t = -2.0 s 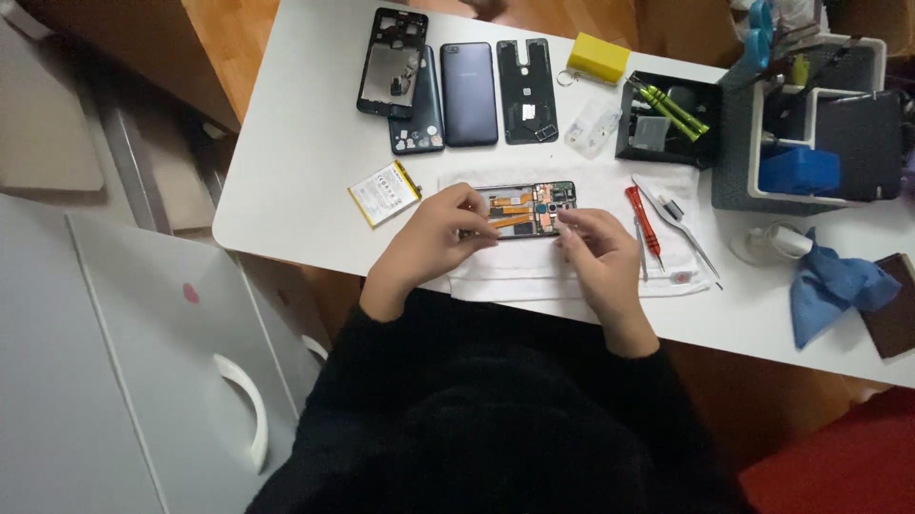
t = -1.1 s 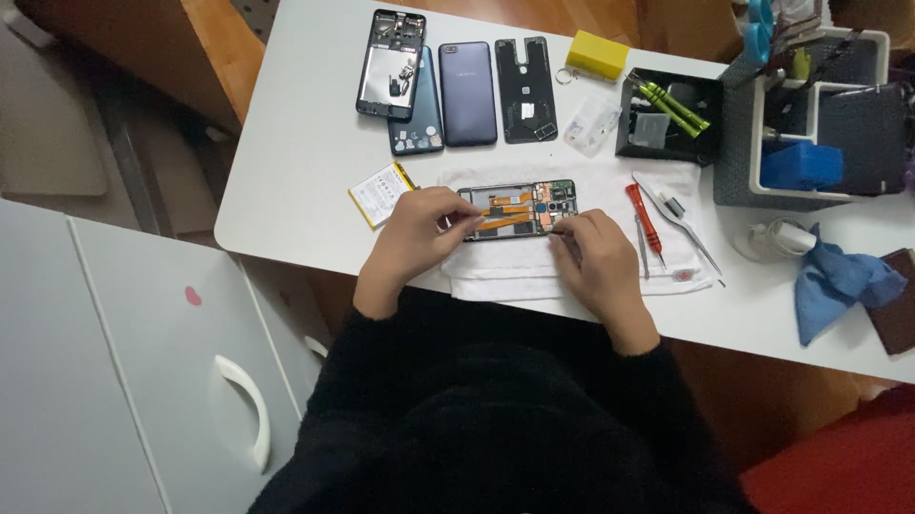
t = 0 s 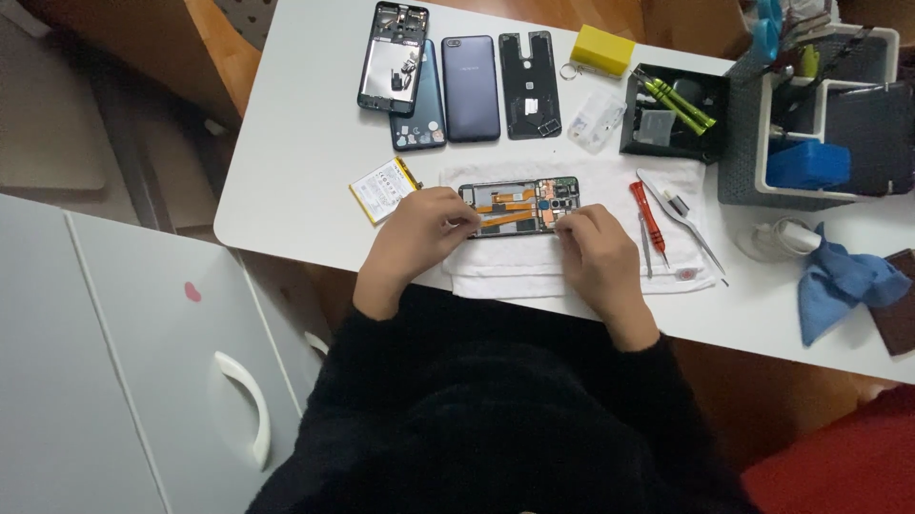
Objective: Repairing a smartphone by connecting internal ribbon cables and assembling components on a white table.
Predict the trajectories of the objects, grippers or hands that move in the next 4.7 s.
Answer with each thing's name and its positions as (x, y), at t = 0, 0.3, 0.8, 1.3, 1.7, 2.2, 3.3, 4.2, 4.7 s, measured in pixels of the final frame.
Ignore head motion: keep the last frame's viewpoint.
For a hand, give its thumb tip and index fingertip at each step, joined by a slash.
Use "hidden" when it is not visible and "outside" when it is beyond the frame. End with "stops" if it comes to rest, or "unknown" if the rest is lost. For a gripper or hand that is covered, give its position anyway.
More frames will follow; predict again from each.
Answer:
white phone battery with yellow edges: (385, 190) (385, 190) (385, 190) (385, 190) (392, 196) (453, 185) (514, 211) stops
left hand: (471, 228)/(481, 218) (474, 230)/(478, 220) (474, 237)/(476, 229) (472, 228)/(477, 204) (404, 229)/(367, 180) (452, 180)/(445, 163) (521, 212)/(525, 187) (523, 230)/(521, 201) (528, 226)/(527, 203)
right hand: (564, 230)/(559, 230) (562, 227)/(557, 229) (562, 229)/(551, 225) (563, 228)/(558, 225) (562, 225)/(561, 220) (578, 215)/(574, 207) (572, 219)/(570, 213) (569, 226)/(565, 226) (556, 233)/(541, 222)

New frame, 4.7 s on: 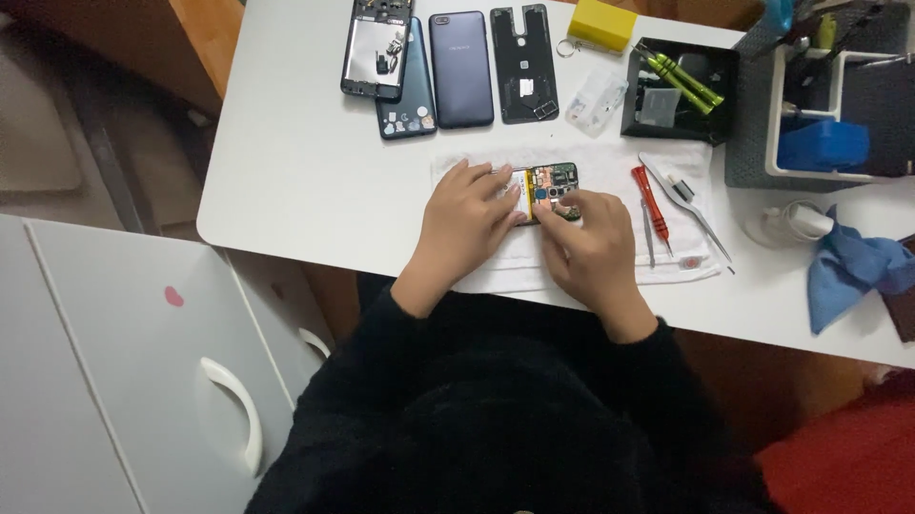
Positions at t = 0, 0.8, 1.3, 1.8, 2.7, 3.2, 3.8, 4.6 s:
right hand: (551, 221)/(535, 209) (577, 218)/(554, 201) (551, 211)/(553, 220) (557, 234)/(550, 228) (560, 224)/(557, 223) (545, 222)/(550, 225) (558, 221)/(543, 207) (535, 218)/(543, 218)

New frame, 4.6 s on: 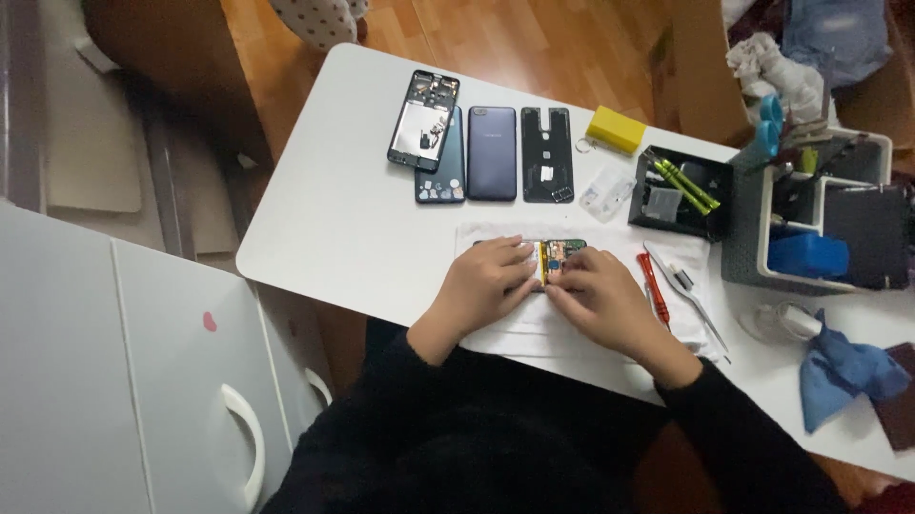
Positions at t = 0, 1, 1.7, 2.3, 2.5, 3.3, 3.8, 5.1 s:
left hand: (537, 279)/(537, 269) (535, 279)/(535, 273) (534, 280)/(535, 270) (537, 279)/(536, 272) (537, 280)/(536, 272) (535, 279)/(534, 270) (537, 278)/(537, 267) (534, 280)/(535, 249)
right hand: (547, 288)/(554, 289) (549, 268)/(555, 263) (552, 274)/(553, 269) (553, 273)/(549, 267) (554, 273)/(547, 268) (552, 273)/(545, 268) (554, 268)/(543, 266) (579, 262)/(575, 247)

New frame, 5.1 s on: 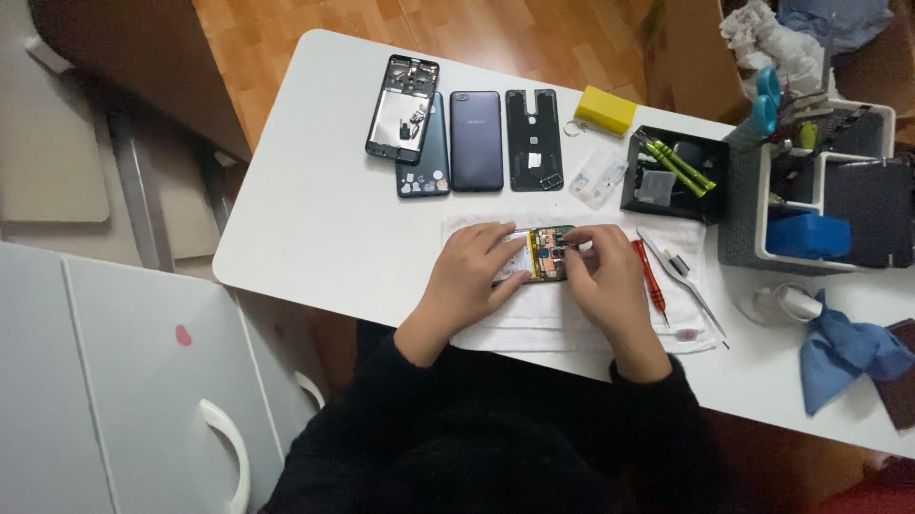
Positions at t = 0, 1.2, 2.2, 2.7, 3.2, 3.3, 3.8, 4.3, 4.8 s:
left hand: (525, 273)/(525, 240) (529, 285)/(532, 268) (530, 285)/(532, 264) (528, 288)/(537, 277) (535, 286)/(542, 275) (535, 290)/(541, 274) (542, 296)/(543, 270) (552, 288)/(541, 268) (554, 313)/(542, 274)
right hand: (571, 251)/(567, 236) (544, 276)/(562, 232) (557, 256)/(561, 230) (564, 255)/(564, 228) (572, 251)/(570, 230) (573, 252)/(571, 232) (572, 250)/(570, 231) (571, 252)/(569, 231) (592, 249)/(575, 225)

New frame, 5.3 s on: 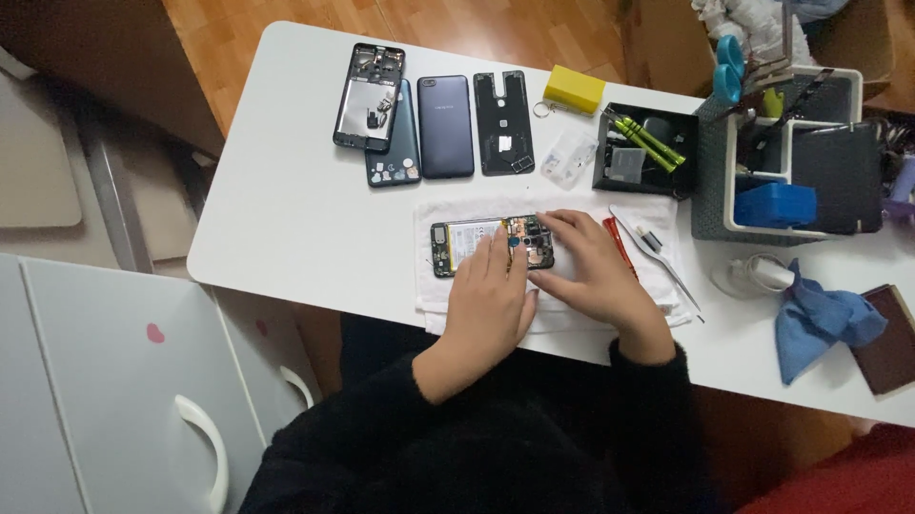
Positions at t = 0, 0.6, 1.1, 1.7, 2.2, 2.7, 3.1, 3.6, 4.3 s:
open smartphone with exposed circuit board: (492, 246) (493, 245) (492, 245) (490, 241) (508, 240) (507, 241) (510, 249) (508, 249) (333, 192)
white phone battery with yellow edges: (478, 246) (478, 245) (477, 245) (477, 242) (495, 240) (493, 240) (499, 248) (497, 248) (323, 204)
left hand: (530, 292)/(521, 249) (528, 260)/(524, 250) (528, 270)/(526, 249) (467, 279)/(458, 213) (486, 267)/(490, 213) (474, 249)/(468, 196) (481, 278)/(486, 219) (477, 277)/(498, 208) (345, 232)/(291, 181)
right hand: (532, 274)/(536, 214) (538, 257)/(536, 213) (541, 251)/(538, 216) (549, 256)/(558, 214) (538, 271)/(550, 205) (541, 269)/(549, 210) (542, 279)/(545, 219) (538, 285)/(545, 207) (520, 286)/(542, 207)

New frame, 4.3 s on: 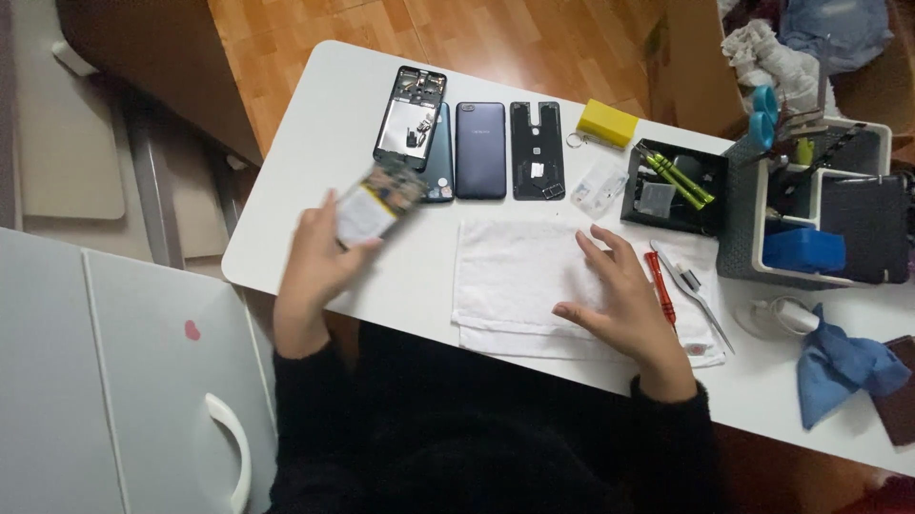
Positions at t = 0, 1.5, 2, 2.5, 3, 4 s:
open smartphone with exposed circuit board: (376, 204) (328, 150) stops
white phone battery with yellow edges: (366, 216) (322, 160) stops
black phone frame with silver plate: (410, 119) (416, 117) (424, 114) (480, 133) (540, 208) (562, 257)
left hand: (383, 243)/(335, 191) (435, 147)/(383, 121) (436, 146)/(387, 116) (472, 173)/(438, 120) (506, 243)/(513, 182) (526, 294)/(550, 230)
right hand: (550, 309)/(577, 233) (556, 292)/(569, 241) (555, 294)/(568, 245) (560, 290)/(569, 245) (599, 260)/(618, 226) (559, 291)/(562, 273)

